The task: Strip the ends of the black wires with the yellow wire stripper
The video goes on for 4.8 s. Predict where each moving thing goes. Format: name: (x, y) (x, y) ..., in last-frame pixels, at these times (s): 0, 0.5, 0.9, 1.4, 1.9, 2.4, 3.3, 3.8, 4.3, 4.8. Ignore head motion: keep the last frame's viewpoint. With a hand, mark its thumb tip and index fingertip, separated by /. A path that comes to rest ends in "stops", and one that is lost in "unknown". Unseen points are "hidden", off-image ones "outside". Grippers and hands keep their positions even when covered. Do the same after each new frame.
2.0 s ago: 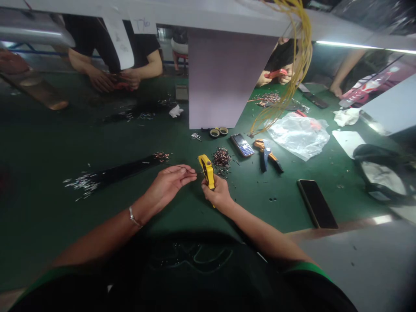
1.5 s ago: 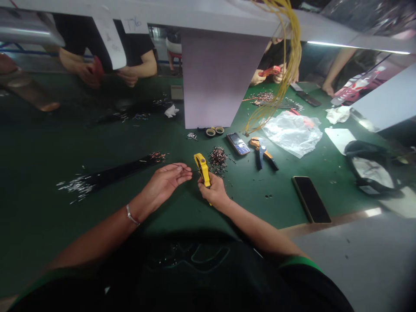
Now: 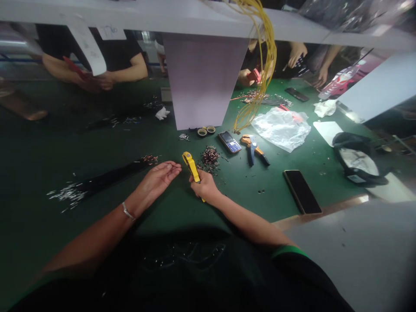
yellow wire stripper: (192, 168) (193, 167) (193, 166) (194, 166) (196, 167) (201, 169) (181, 210) (204, 170) (201, 153) (202, 173)
single black wire: hidden hidden hidden hidden hidden (160, 162) (148, 156) stops
left hand: (173, 165)/(174, 163) (174, 165)/(175, 163) (174, 164)/(176, 163) (175, 165)/(177, 164) (174, 165)/(176, 164) (160, 160)/(163, 160) (148, 155)/(153, 156) (151, 157)/(153, 157) (153, 158)/(155, 159) (152, 162)/(156, 159)
right hand: (193, 185)/(191, 181) (194, 185)/(192, 180) (193, 184)/(192, 179) (194, 183)/(192, 181) (194, 184)/(193, 181) (195, 187)/(195, 180) (191, 224)/(186, 213) (204, 186)/(200, 181) (201, 168)/(199, 162) (199, 191)/(193, 184)

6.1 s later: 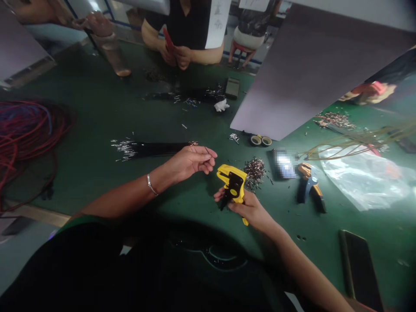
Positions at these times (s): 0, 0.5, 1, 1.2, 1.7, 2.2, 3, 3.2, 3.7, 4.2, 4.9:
yellow wire stripper: (234, 185) (236, 185) (234, 185) (233, 187) (232, 189) (233, 190) (224, 195) (223, 197) (231, 192) (226, 194) (230, 202)
single black wire: (209, 153) (210, 155) (209, 154) (209, 154) (210, 155) (211, 155) (208, 149) (208, 150) (212, 152) (210, 155) (214, 161)
left hand: (212, 158)/(216, 157) (212, 158)/(216, 157) (211, 158)/(215, 157) (211, 158)/(215, 157) (212, 160)/(216, 158) (213, 159)/(217, 158) (213, 153)/(219, 152) (214, 156)/(218, 156) (214, 159)/(217, 161) (214, 162)/(216, 165) (216, 167)/(216, 171)
right hand: (227, 205)/(221, 194) (226, 210)/(221, 198) (224, 208)/(222, 202) (221, 206)/(221, 202) (219, 205)/(223, 205) (217, 206)/(224, 205) (215, 209)/(221, 210) (215, 212)/(221, 211) (218, 209)/(223, 210) (216, 213)/(223, 213) (220, 217)/(226, 217)

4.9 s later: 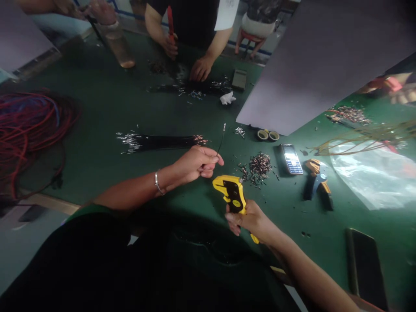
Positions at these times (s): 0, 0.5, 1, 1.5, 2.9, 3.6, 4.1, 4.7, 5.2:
yellow wire stripper: (233, 196) (234, 194) (239, 190) (246, 188) (241, 191) (246, 187) (248, 183) (249, 186) (251, 185)
single black wire: (218, 153) (217, 156) (212, 147) (217, 149) (222, 171) (221, 170) stops
left hand: (220, 160)/(221, 164) (221, 163)/(222, 166) (217, 152)/(220, 154) (217, 152)/(220, 153) (220, 170)/(222, 175) (222, 168)/(220, 173) (222, 167)/(220, 171) stops
right hand: (224, 210)/(229, 210) (227, 216)/(233, 217) (228, 208)/(231, 210) (232, 206)/(235, 206) (230, 206)/(233, 206) (240, 206)/(243, 210) (242, 204)/(245, 212) stops

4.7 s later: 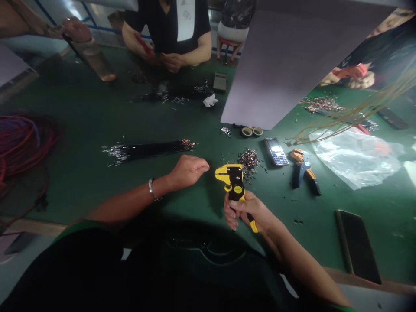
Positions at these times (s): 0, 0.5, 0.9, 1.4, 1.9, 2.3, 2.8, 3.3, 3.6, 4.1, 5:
yellow wire stripper: (235, 183) (237, 182) (243, 180) (253, 174) (253, 173) (252, 175) (253, 177) (251, 180) (244, 183) (239, 187) (241, 188)
single black wire: (209, 168) (209, 168) (204, 163) (205, 161) (217, 176) (222, 188) (224, 191) (215, 174) (213, 170) (215, 173) (216, 175)
left hand: (208, 167)/(208, 172) (207, 166)/(206, 170) (202, 158)/(202, 164) (202, 162)/(204, 167) (210, 178)/(210, 185) (215, 188)/(215, 194) (220, 191)/(218, 196) (213, 173)/(212, 179) (209, 169)/(210, 174) (212, 172)/(213, 177) (214, 173)/(214, 178)
right hand: (231, 202)/(234, 209) (233, 201)/(236, 207) (244, 198)/(245, 202) (241, 193)/(239, 189) (237, 195)/(236, 186) (233, 194)/(234, 188) (232, 195)/(234, 190) (235, 203)/(234, 195) (235, 211)/(230, 201) (232, 215)/(226, 206) (232, 210)/(229, 208)

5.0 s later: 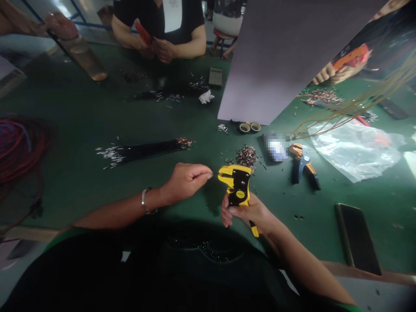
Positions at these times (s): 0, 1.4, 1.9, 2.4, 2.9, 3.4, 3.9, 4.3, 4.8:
yellow wire stripper: (239, 187) (238, 187) (243, 182) (242, 182) (231, 189) (226, 193) (240, 182) (220, 188) (217, 185)
single black wire: (213, 174) (212, 173) (212, 163) (208, 155) (201, 152) (203, 163) (186, 141) stops
left hand: (211, 173)/(211, 178) (208, 173)/(209, 177) (204, 164)/(209, 163) (205, 153)/(209, 154) (202, 156)/(204, 156) (198, 164)/(198, 163) (188, 147)/(188, 149) stops
right hand: (230, 211)/(227, 207) (227, 207)/(231, 208) (232, 202)/(234, 201) (230, 201)/(233, 202) (221, 208)/(226, 210) (225, 212)/(229, 210) (228, 202)/(230, 199) (214, 212)/(212, 207) (211, 212)/(207, 205)

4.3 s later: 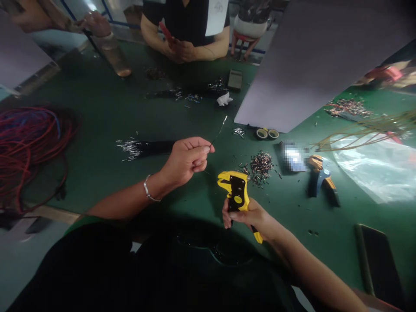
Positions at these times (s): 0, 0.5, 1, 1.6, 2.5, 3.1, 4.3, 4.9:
yellow wire stripper: (237, 192) (235, 189) (234, 191) (236, 191) (241, 191) (239, 182) (263, 168) (254, 169)
single black wire: (211, 145) (210, 145) (211, 147) (212, 149) (214, 149) (213, 151) (225, 178) (218, 162)
left hand: (211, 150)/(212, 152) (212, 150)/(212, 151) (213, 152)/(213, 153) (214, 153)/(214, 154) (216, 156)/(216, 157) (216, 156)/(216, 158) (229, 191)/(230, 193) (224, 176)/(226, 175)
right hand: (230, 215)/(226, 210) (228, 215)/(223, 208) (228, 217)/(223, 212) (227, 215)/(226, 215) (231, 215)/(230, 213) (232, 202)/(231, 190) (243, 191)/(245, 181) (237, 195)/(234, 178)

